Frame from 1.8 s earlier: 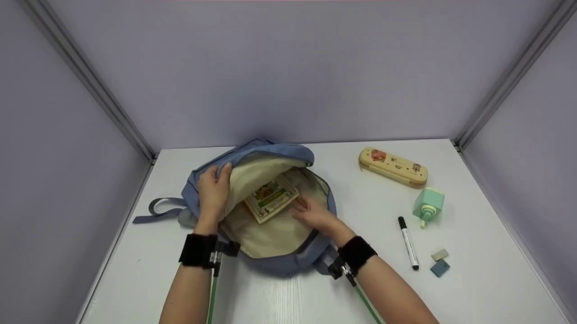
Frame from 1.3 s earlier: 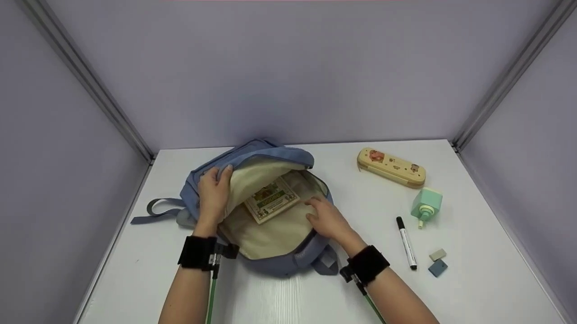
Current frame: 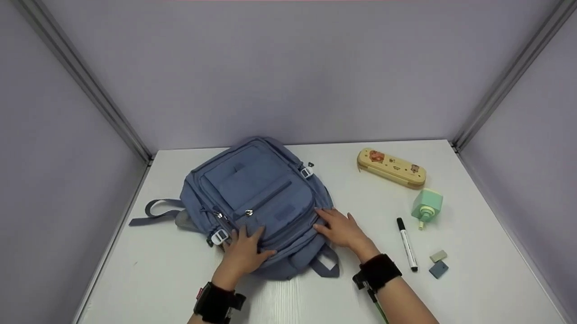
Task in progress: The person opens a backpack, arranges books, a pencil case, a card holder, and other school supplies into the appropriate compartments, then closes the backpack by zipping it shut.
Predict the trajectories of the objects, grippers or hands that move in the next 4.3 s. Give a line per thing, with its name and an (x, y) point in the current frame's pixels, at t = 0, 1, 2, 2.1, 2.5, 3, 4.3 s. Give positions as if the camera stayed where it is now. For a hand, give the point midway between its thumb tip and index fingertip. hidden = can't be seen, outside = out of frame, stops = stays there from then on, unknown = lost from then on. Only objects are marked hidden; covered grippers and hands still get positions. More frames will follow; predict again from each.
blue backpack: (257, 203) (277, 207) (284, 209) (284, 210) (284, 210) hidden (285, 210)
right hand: (314, 218) (321, 245) (336, 224) (345, 211) (350, 197) stops

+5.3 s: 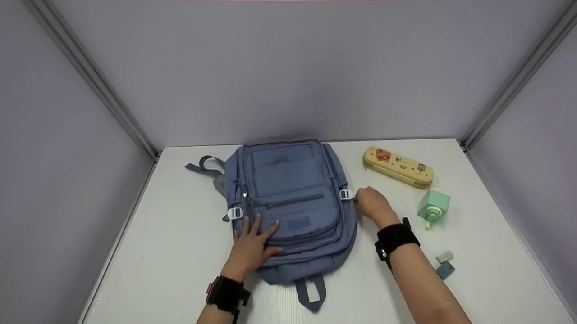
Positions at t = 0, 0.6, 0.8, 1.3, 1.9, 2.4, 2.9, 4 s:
right hand: (358, 206) (358, 207) (362, 216) (363, 223) (359, 233) (344, 246) (337, 253) (329, 256)

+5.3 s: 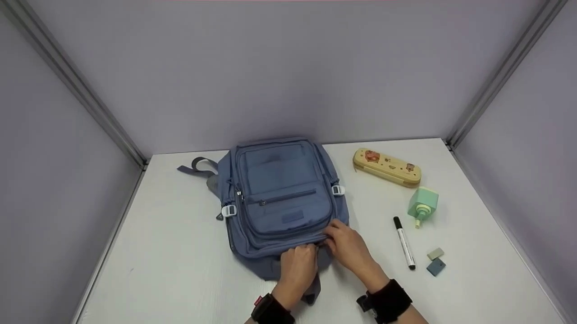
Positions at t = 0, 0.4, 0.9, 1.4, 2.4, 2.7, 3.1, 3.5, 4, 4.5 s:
left hand: (311, 254) (300, 256) (280, 266) (262, 265) (258, 263) (242, 263) (233, 258) (227, 249) (224, 236) (219, 220)
right hand: (322, 238) (323, 239) (323, 239) (322, 240) (281, 250) stops

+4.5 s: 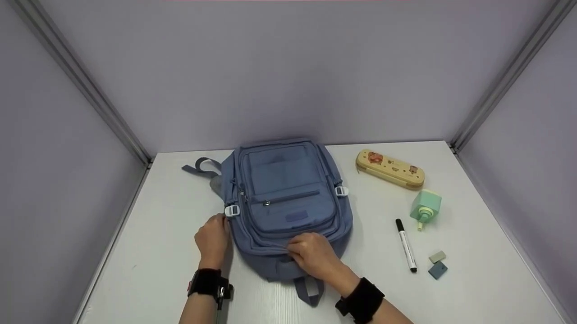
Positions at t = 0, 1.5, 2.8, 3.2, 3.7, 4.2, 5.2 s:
left hand: (222, 220) (226, 197) (233, 193) (235, 194) (237, 199) (238, 198) (239, 214)
right hand: (285, 251) (285, 249) (304, 230) (303, 228) (295, 225) (293, 224) unknown

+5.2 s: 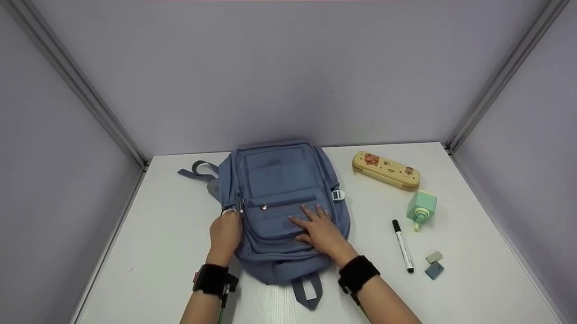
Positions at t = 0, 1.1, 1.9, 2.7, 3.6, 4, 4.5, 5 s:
left hand: (237, 218) (242, 241) (242, 242) (238, 232) (263, 253) (263, 250) (258, 252) (256, 248)

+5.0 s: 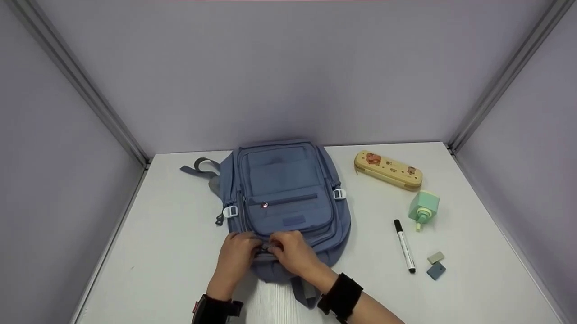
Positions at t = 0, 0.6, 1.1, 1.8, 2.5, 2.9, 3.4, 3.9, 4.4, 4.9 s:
left hand: (258, 247) (257, 245) (257, 245) (275, 249) (292, 239) (291, 239) (292, 239) (290, 243) (290, 248) (304, 247)
right hand: (268, 248) (288, 248) (306, 247) (310, 248) (311, 241) (319, 242) (335, 234) (343, 221) (344, 212) (339, 221)

